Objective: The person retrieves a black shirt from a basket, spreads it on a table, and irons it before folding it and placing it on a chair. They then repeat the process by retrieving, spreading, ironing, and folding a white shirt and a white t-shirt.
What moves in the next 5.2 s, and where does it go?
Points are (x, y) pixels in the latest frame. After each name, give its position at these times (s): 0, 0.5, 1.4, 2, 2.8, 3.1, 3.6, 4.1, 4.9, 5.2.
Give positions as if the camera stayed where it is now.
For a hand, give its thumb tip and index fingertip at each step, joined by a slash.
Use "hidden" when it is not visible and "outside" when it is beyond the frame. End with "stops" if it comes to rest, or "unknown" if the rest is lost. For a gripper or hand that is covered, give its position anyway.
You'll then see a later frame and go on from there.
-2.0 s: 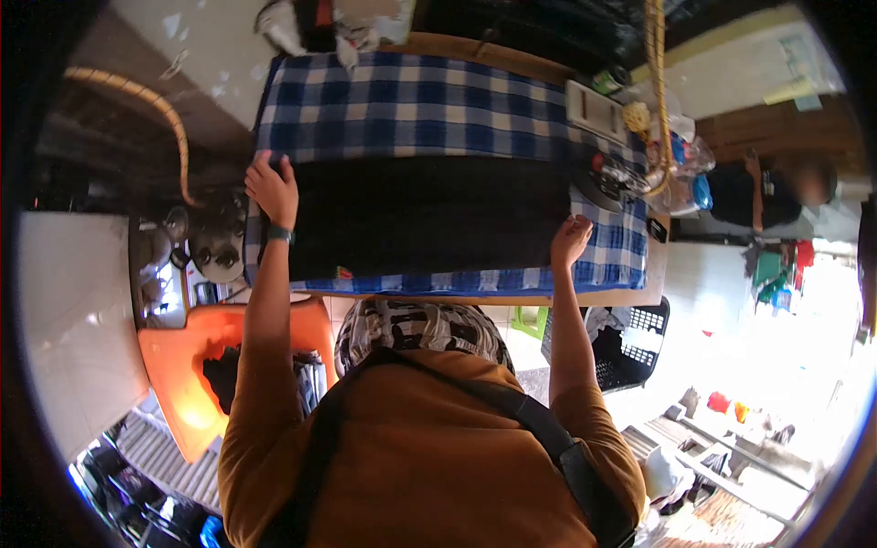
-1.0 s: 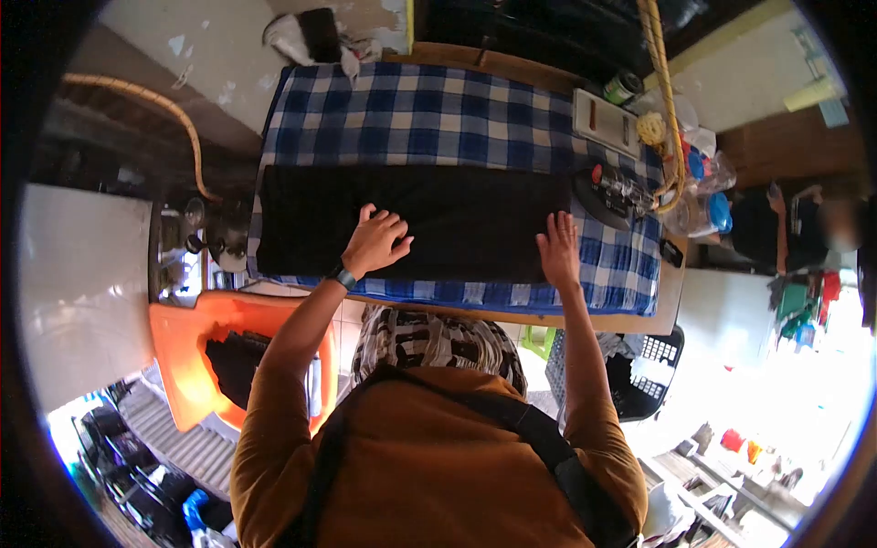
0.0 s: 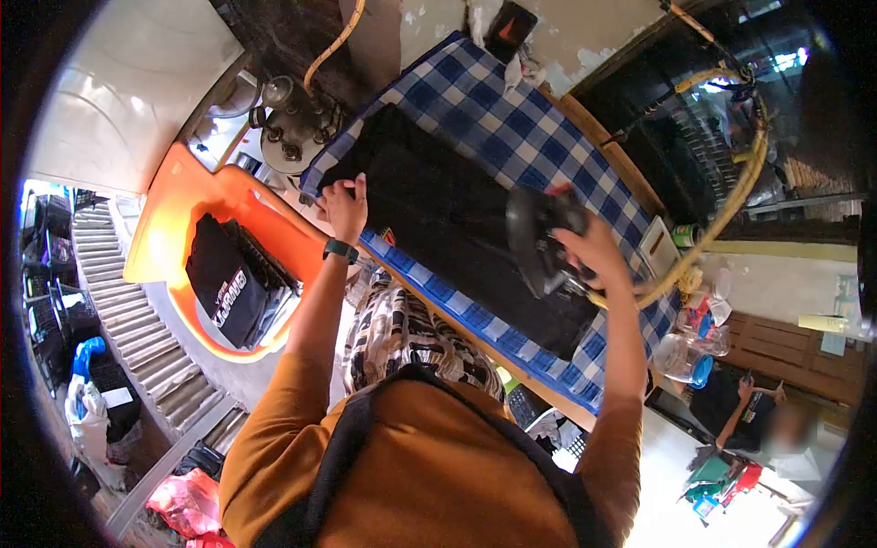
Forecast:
black t-shirt with logo: (452, 230) (443, 231) (515, 232) (471, 227) (484, 221) (489, 238) (495, 249) (500, 251) (485, 237) (462, 217)
steam iron with hose: (544, 242) (429, 160) (570, 292) (522, 305) (415, 206) (531, 300) (628, 335) (562, 279) (634, 319) (634, 319)
left hand: (359, 179)/(348, 180) (358, 174)/(348, 169) (488, 195)/(508, 167) (366, 178)/(375, 170) (432, 97)/(432, 96) (379, 155)/(377, 155) (420, 169)/(416, 143) (473, 218)/(481, 189) (501, 256)/(507, 222) (506, 249)/(507, 214)
right hand: (560, 232)/(565, 222) (427, 150)/(444, 134) (582, 277)/(589, 281) (530, 305)/(545, 285) (404, 198)/(428, 196) (538, 291)/(552, 295) (633, 324)/(642, 329) (566, 277)/(566, 254) (583, 312)/(599, 315) (578, 253)/(599, 246)

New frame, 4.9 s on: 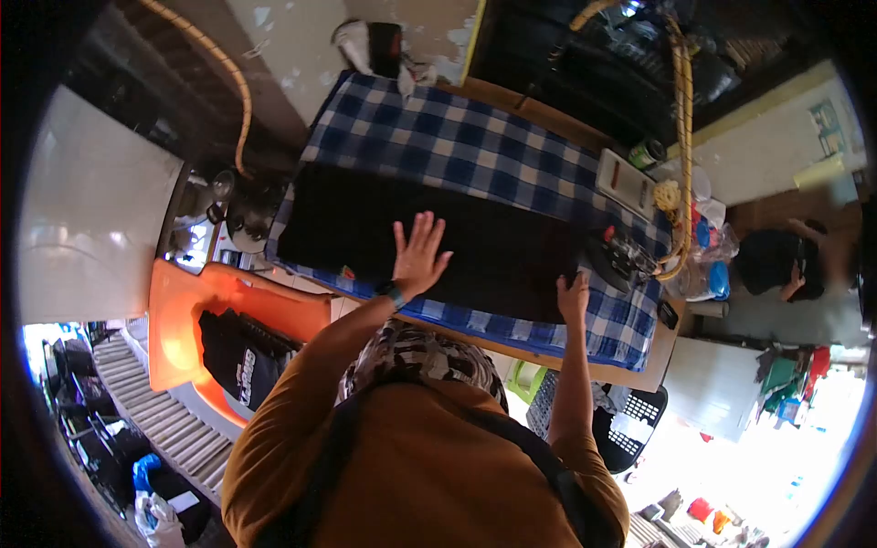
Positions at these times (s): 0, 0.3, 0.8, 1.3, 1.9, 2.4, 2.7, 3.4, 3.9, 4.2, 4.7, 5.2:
black t-shirt with logo: (432, 240) (386, 230) (355, 220) (423, 246) (462, 259) (460, 241) (450, 265) (461, 257) (499, 261) (488, 264) (486, 252) (479, 245)
steam iron with hose: (617, 258) (617, 258) (617, 258) (617, 258) (610, 253) (427, 266) (440, 203) (606, 279) (606, 279) (606, 279) (583, 230) (511, 188)
left hand: (447, 250)/(438, 217) (439, 242)/(432, 210) (291, 192)/(309, 190) (354, 228)/(354, 210) (383, 281)/(365, 257) (406, 184)/(399, 186) (400, 182)/(396, 185) (353, 266)/(341, 251) (379, 150)/(418, 141) (391, 179)/(397, 185) (506, 167)/(499, 165) (429, 174)/(419, 180)
right hand: (561, 271)/(580, 268) (489, 215)/(511, 199) (427, 214)/(444, 210) (495, 226)/(509, 229) (614, 247)/(618, 237) (427, 276)/(438, 248) (445, 201)/(466, 192) (536, 248)/(545, 255) (540, 359)/(523, 351) (586, 283)/(592, 254) (584, 230)/(587, 228) (513, 183)/(524, 191)

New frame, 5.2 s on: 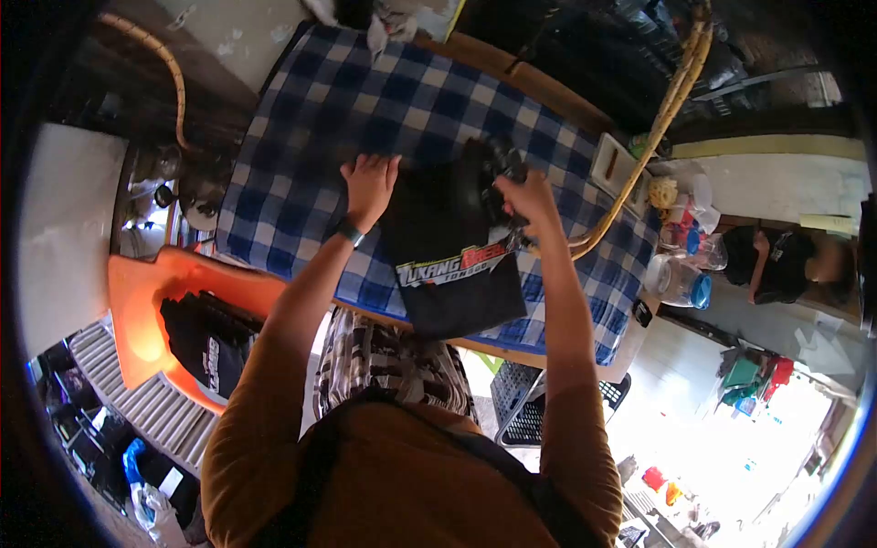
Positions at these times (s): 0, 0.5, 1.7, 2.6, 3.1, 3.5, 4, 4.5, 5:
black t-shirt with logo: (452, 249) (446, 262) (449, 268) (167, 392) (207, 350) (212, 339) stops
steam iron with hose: (496, 189) (407, 218) (577, 266) stops
white long-sleeved shirt: hidden hidden hidden hidden hidden hidden (563, 399) (555, 368) (586, 405)
left hand: (397, 157)/(385, 163) (392, 264)/(380, 281) (427, 326)/(421, 322) (180, 432)/(164, 410) (234, 388)/(237, 388) (231, 397)/(234, 396) (349, 331)/(348, 326) (473, 365)/(471, 360) (475, 370)/(470, 363)
right hand: (498, 176)/(510, 184) (411, 204)/(420, 182) (524, 276)/(550, 267) (164, 376)/(160, 369) (242, 341)/(238, 339) (389, 371)/(389, 370) (528, 427)/(529, 424) (549, 375)/(554, 378) (583, 417)/(584, 405)

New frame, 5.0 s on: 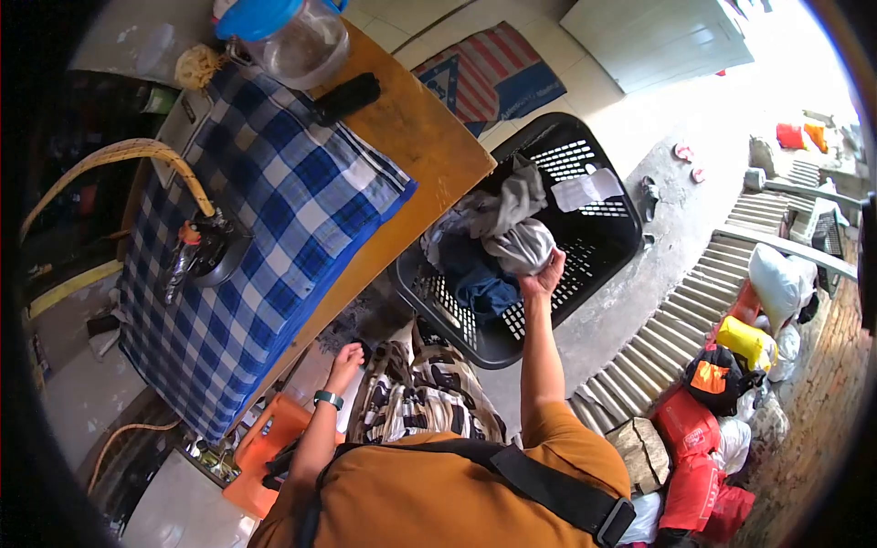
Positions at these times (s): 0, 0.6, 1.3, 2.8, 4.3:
white long-sleeved shirt: (514, 236) (233, 482) hidden (180, 382) (73, 369)
left hand: (360, 347)/(361, 342) (256, 361)/(240, 333) unknown

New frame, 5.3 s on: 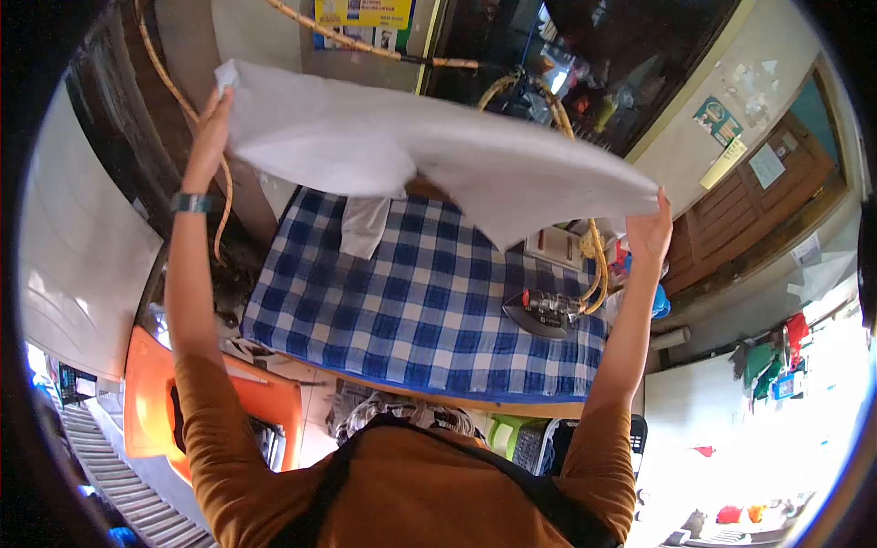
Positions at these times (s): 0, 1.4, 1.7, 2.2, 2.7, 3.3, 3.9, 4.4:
white long-sleeved shirt: (432, 151) (386, 299) (400, 293) (404, 286) (409, 283) (417, 269) (423, 281) (420, 291)
left hand: (229, 88)/(233, 84) (290, 395)/(282, 414) (278, 329)/(271, 335) (278, 303)/(267, 305) (405, 213)/(408, 199) (387, 200)/(390, 187) (404, 330)/(409, 311) (433, 394)/(432, 380)
right hand: (659, 190)/(647, 181) (530, 358)/(540, 359) (528, 349)/(542, 358) (537, 352)/(545, 347) (497, 237)/(506, 244) (518, 215)/(527, 221) (530, 327)/(539, 330) (536, 344)/(544, 350)

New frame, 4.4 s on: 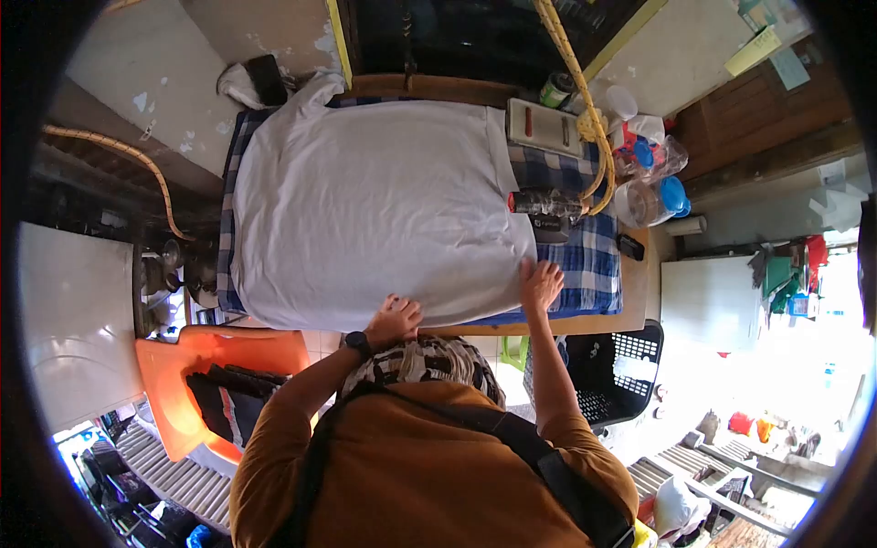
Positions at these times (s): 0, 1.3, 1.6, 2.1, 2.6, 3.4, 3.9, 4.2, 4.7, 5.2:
steam iron with hose: (545, 214) (482, 227) (427, 270) (441, 229) (458, 143) (253, 178) (299, 261) (462, 210) (553, 201) (553, 201)
white long-sleeved shirt: (384, 212) (361, 218) (359, 218) (343, 220) (337, 204) (313, 220) (338, 221) (350, 229) (369, 213) (342, 253)
left hand: (419, 329)/(415, 313) (257, 296)/(236, 300) (240, 289)/(237, 295) (230, 245)/(220, 239) (235, 172)/(227, 177) (234, 239)/(232, 249) (225, 250)/(215, 254) (237, 312)/(236, 315) (329, 362)/(322, 357) (259, 371)/(268, 367)
right hand: (532, 256)/(543, 262) (485, 225)/(493, 208) (432, 263)/(445, 251) (443, 218)/(451, 217) (458, 126)/(463, 132) (246, 176)/(256, 167) (294, 260)/(305, 247) (466, 192)/(475, 195) (560, 187)/(576, 176) (522, 297)/(514, 279)

